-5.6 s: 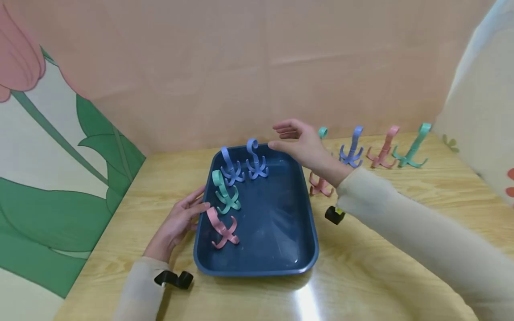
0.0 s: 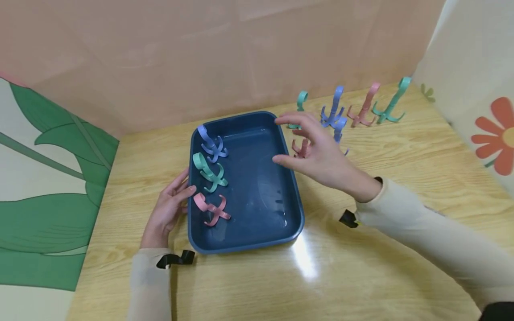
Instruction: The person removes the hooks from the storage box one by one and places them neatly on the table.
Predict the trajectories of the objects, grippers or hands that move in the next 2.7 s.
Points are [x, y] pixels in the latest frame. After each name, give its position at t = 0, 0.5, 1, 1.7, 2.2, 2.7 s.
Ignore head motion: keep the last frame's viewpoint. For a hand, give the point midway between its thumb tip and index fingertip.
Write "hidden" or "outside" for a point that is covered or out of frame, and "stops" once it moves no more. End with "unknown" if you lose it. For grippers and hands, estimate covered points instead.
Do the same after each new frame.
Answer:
pink plastic hook: [211, 209] [211, 209] [210, 210] [211, 211] [230, 200] [300, 169]
right hand: [284, 141] [219, 197] [207, 205] [208, 204] [228, 188] [310, 154]

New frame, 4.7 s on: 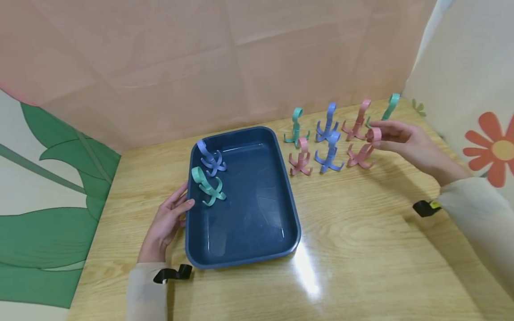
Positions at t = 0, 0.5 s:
right hand: [383, 134] [379, 115]

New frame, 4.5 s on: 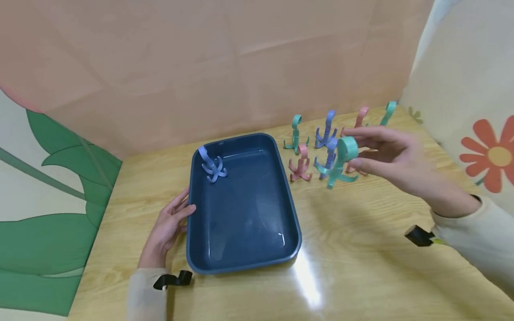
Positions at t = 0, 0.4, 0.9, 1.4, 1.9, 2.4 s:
green plastic hook: [339, 164] [393, 165] [407, 158] [396, 152] stops
right hand: [359, 150] [422, 150] [432, 145] [418, 139] [418, 140] [421, 119]

